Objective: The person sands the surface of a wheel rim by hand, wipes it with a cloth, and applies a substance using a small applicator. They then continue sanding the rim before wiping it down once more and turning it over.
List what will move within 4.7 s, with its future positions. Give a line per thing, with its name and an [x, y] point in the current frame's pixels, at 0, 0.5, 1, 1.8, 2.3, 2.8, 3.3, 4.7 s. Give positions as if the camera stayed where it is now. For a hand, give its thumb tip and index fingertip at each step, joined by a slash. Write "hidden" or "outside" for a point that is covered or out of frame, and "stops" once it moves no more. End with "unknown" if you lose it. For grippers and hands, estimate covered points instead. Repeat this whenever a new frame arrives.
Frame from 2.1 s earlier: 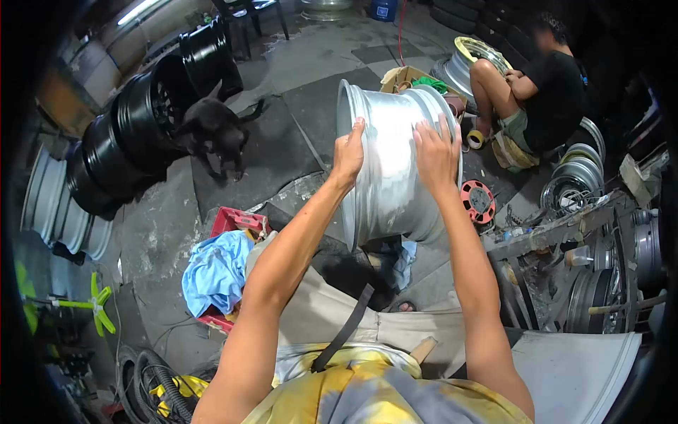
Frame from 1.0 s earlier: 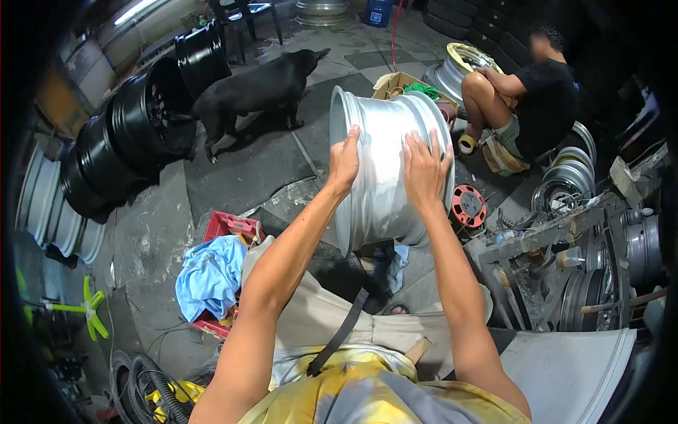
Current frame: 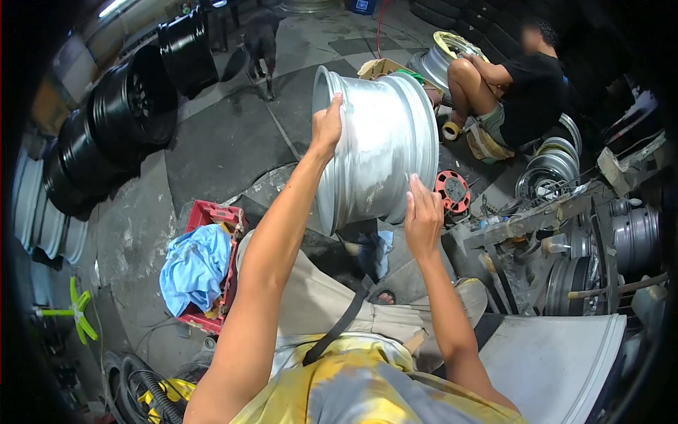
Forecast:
tan sandpaper piece: hidden hidden hidden hidden [381, 159] [363, 142] [362, 136] [377, 167]
left hand: [339, 93]/[352, 116] [337, 97]/[346, 124] [337, 92]/[348, 114] [336, 91]/[349, 110] [317, 103]/[359, 111] [322, 119]/[356, 124] [326, 136]/[353, 140] [318, 112]/[344, 115]
right hand: [409, 197]/[413, 178] [394, 120]/[396, 113] [385, 167]/[392, 148] [381, 189]/[384, 172] [350, 192]/[352, 171] [343, 174]/[343, 155] [344, 161]/[342, 145] [361, 166]/[343, 159]

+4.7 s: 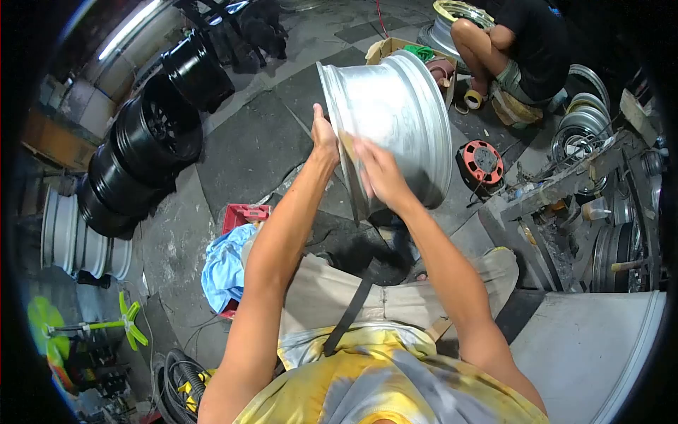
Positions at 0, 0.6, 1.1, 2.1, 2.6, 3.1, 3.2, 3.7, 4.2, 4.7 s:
silver wheel rim: [387, 132] [390, 141] [390, 142] [398, 142] [392, 147] [392, 155] [395, 161] [392, 156] [389, 149] [385, 145]
tan sandpaper piece: [347, 145] [370, 238] hidden hidden hidden [364, 241] [353, 249] stops
small blue-grey cloth: [420, 228] [420, 228] [420, 228] [420, 228] [420, 228] [420, 228] [420, 228] [419, 262] [429, 254] [429, 254]
left hand: [317, 104]/[345, 101] [340, 118]/[326, 108] [348, 169]/[316, 133] [352, 180]/[337, 141] [335, 150]/[350, 145] [339, 139]/[343, 133] [343, 155]/[348, 149] [338, 128]/[341, 123] [350, 201]/[354, 198] [333, 100]/[330, 97]
right hand: [360, 148]/[344, 144] [369, 238]/[366, 236] [347, 276]/[340, 268] [359, 261]/[352, 256] [351, 270]/[355, 259] [374, 241]/[376, 235] [387, 238]/[390, 226] [412, 257]/[419, 243] [431, 241]/[437, 228] [439, 227]/[444, 225]

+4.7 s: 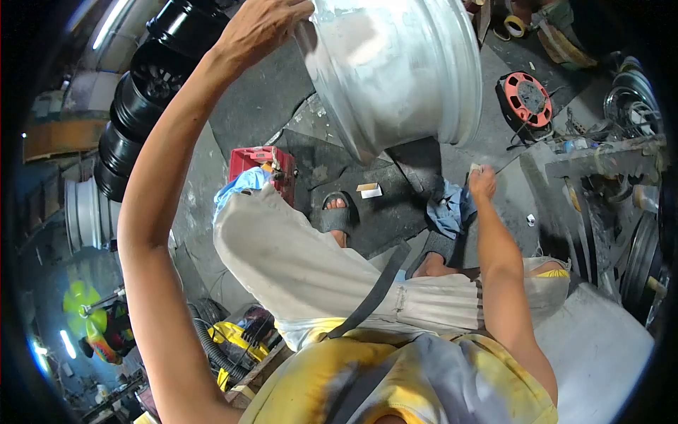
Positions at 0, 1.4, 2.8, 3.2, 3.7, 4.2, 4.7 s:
silver wheel rim: [390, 69] [376, 56] [392, 57] [394, 52] [390, 58] [388, 63] [391, 70]
white sandpaper piece: [475, 170] [415, 107] [356, 125] [345, 116] [360, 122] [334, 102] [323, 53]
left hand: [303, 21]/[299, 18] [387, 116]/[395, 117] [305, 48]/[318, 62] [293, 44]/[316, 63] [292, 29]/[317, 46] [297, 41]/[325, 67] [299, 46]/[328, 73]
right hand: [473, 170]/[480, 167] [422, 111]/[417, 109] [348, 135]/[355, 122] [332, 131]/[340, 119] [354, 125]/[362, 112] [334, 107]/[337, 96] [322, 68]/[331, 63]

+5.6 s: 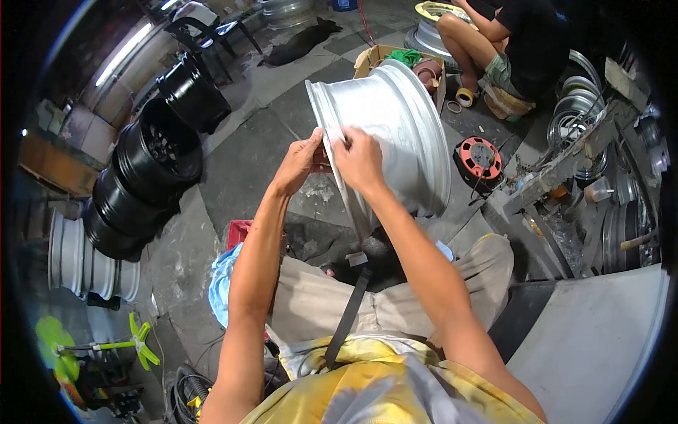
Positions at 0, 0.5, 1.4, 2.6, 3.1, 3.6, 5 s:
white sandpaper piece: [338, 136] [345, 154] [348, 180] [338, 176] [323, 152] [325, 153] [363, 186]
left hand: [318, 129]/[336, 147] [320, 132]/[338, 151] [314, 122]/[333, 142] [313, 116]/[319, 141] [313, 117]/[316, 142] [312, 119]/[315, 144] [340, 168]/[332, 174]
right hand: [336, 145]/[340, 142] [342, 153]/[344, 145] [346, 182]/[346, 173] [336, 189]/[333, 172] [327, 170]/[323, 153] [323, 161]/[324, 146] [365, 191]/[364, 180]

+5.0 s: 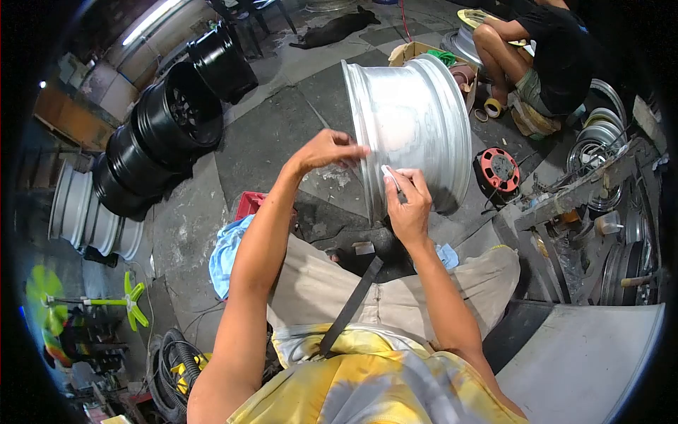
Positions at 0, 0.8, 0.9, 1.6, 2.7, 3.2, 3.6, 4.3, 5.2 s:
silver wheel rim: [408, 138] [407, 128] [406, 126] [406, 130] [407, 128] [405, 131] [401, 131] [396, 128] [385, 126]
white sandpaper piece: [389, 174] [357, 135] [355, 112] [369, 155] [361, 128] [360, 132] [362, 121] [379, 126] [374, 112]
left hand: [368, 153]/[357, 159] [346, 90]/[356, 102] [344, 91]/[354, 101] [357, 140]/[350, 139] [356, 112]/[355, 116] [347, 99]/[353, 115] [358, 100]/[360, 116] [374, 145]/[372, 140] [372, 147]/[370, 145]
right hand: [390, 179]/[390, 168] [356, 140]/[360, 124] [353, 129]/[358, 113] [362, 171]/[364, 156] [361, 153]/[361, 136] [359, 145]/[360, 130] [381, 139]/[381, 128] [373, 120]/[383, 126] [368, 109]/[379, 117]

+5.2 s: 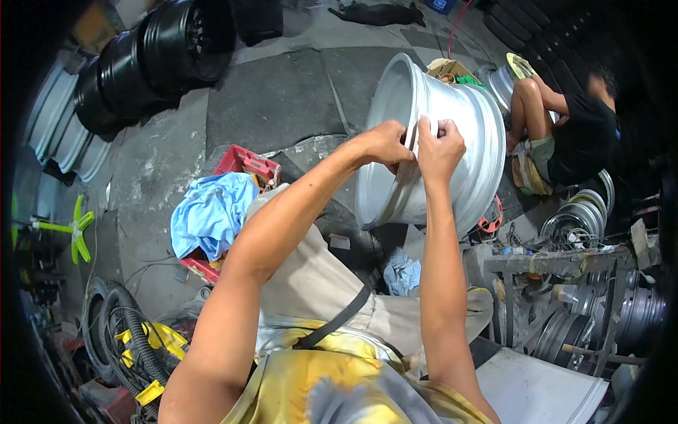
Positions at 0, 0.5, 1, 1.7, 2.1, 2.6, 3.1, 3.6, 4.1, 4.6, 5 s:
silver wheel rim: [432, 145] [434, 148] [434, 149] [438, 153] [439, 153] [439, 152] [445, 154] [440, 151] [439, 167] [442, 141] [439, 140]
tan sandpaper piece: [339, 242] [339, 242] [339, 242] [339, 242] [339, 242] [339, 242] [339, 242] [339, 242] [339, 242] [340, 230] [387, 214]
white sandpaper piece: [430, 127] [432, 136] [426, 202] [420, 173] [432, 143] [427, 142] [419, 170] [403, 198] [398, 225] [392, 250] [387, 270]
left hand: [412, 159]/[408, 155] [412, 165]/[408, 158] [422, 122]/[406, 138] [424, 113]/[408, 136] [422, 106]/[405, 134] [422, 103]/[406, 133] [422, 104]/[409, 132] [416, 84]/[402, 111] [413, 90]/[404, 111] [419, 92]/[408, 113] [404, 157]/[391, 142]
right hand: [426, 122]/[432, 134] [427, 126]/[435, 138] [421, 194]/[422, 205] [415, 164]/[423, 176] [422, 139]/[431, 152] [417, 136]/[429, 150] [413, 153]/[424, 167] [401, 187]/[418, 200] [356, 261]/[365, 251] [343, 242]/[342, 234] [393, 231]/[395, 225]

